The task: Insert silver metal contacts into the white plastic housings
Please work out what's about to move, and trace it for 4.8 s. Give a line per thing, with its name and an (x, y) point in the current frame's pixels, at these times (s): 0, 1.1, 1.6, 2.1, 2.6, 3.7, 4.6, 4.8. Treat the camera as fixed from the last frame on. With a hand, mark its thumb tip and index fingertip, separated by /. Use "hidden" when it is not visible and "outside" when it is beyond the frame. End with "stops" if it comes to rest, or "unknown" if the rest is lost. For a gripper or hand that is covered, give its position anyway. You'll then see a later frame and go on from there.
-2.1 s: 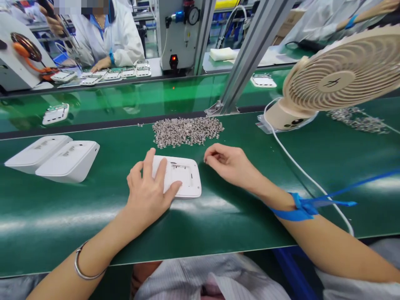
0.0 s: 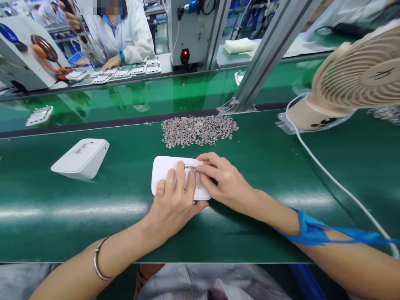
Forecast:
white plastic housing: (181, 178) (101, 158) stops
pile of silver metal contacts: (198, 130) (198, 130) (202, 129) (203, 132) (199, 134) (195, 135) (194, 140) (196, 138)
left hand: (206, 195)/(191, 171) (158, 126)/(147, 118) (184, 140)/(179, 125) (194, 146)/(192, 130) (177, 142)/(168, 128) (206, 167)/(199, 147) (181, 153)/(168, 126) (184, 157)/(178, 137)
right hand: (201, 172)/(195, 176) (194, 167)/(195, 170) (196, 165)/(196, 169) (204, 158)/(199, 153) (221, 137)/(216, 128) (217, 142)/(213, 144) (209, 158)/(206, 159) (210, 158)/(204, 162)

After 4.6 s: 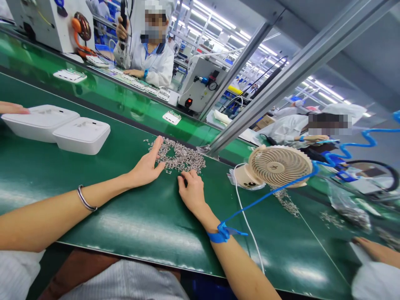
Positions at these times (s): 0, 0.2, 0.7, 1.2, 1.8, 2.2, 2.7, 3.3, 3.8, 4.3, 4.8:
left hand: (164, 162)/(164, 138) (164, 167)/(165, 150) (170, 178)/(174, 164) (178, 164)/(180, 152) (169, 155)/(164, 143) (182, 180)/(183, 188) (184, 178)/(177, 186) (182, 176)/(180, 182) stops
right hand: (181, 176)/(178, 177) (182, 177)/(176, 178) (179, 182)/(172, 181) (179, 181)/(172, 181) (185, 181)/(176, 177) (189, 179)/(180, 173) (184, 179)/(177, 177) stops

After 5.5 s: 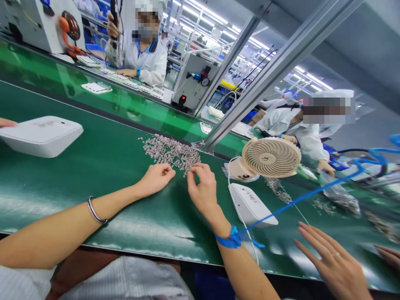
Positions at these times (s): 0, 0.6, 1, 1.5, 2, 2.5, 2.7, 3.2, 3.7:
white plastic housing: (251, 205) (261, 208) (256, 196) (172, 197) (176, 199) (167, 211) stops
left hand: (175, 172)/(172, 178) (175, 174)/(172, 181) (173, 168)/(169, 175) (174, 187)/(180, 170) (171, 232)/(182, 218) (188, 243)/(186, 220) (189, 243)/(187, 218) (189, 239)/(189, 216) (191, 237)/(189, 216)
right hand: (190, 173)/(187, 174) (244, 204)/(242, 207) (247, 198)/(243, 198) (180, 223)/(172, 224) (190, 200)/(189, 201) (188, 205)/(184, 211) (189, 203)/(185, 211) (192, 208)/(184, 207) (193, 215)/(183, 208)

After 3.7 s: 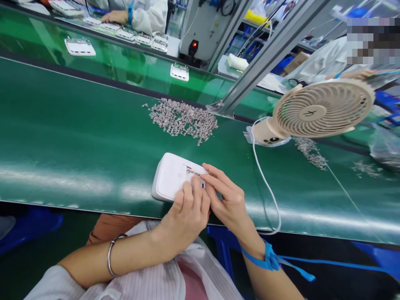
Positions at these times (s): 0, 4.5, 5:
right hand: (208, 183)/(197, 177) (190, 130)/(186, 131) (190, 131)/(187, 134)

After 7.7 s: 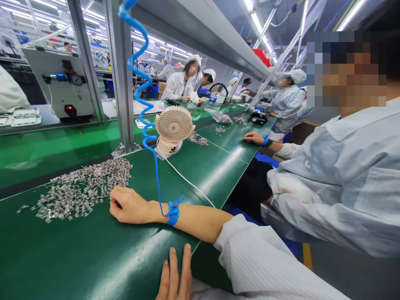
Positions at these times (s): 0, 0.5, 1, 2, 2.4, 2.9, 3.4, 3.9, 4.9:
right hand: (114, 203)/(116, 205) (112, 201)/(104, 202) (112, 198)/(104, 200) (112, 198)/(104, 201) (111, 200)/(106, 205) (109, 200)/(107, 204) (111, 201)/(107, 205) (112, 200)/(109, 206) (115, 196)/(113, 200)

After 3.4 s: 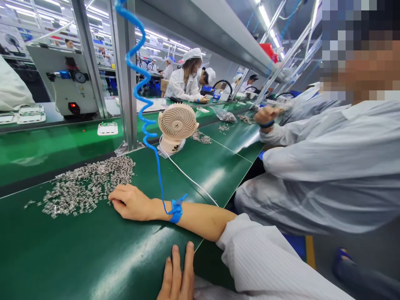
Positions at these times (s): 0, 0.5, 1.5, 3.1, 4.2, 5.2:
right hand: (113, 200)/(109, 204) (114, 199)/(111, 205) (117, 195)/(115, 199) (113, 196)/(113, 198) (114, 198)/(115, 203) (118, 201)/(117, 207)

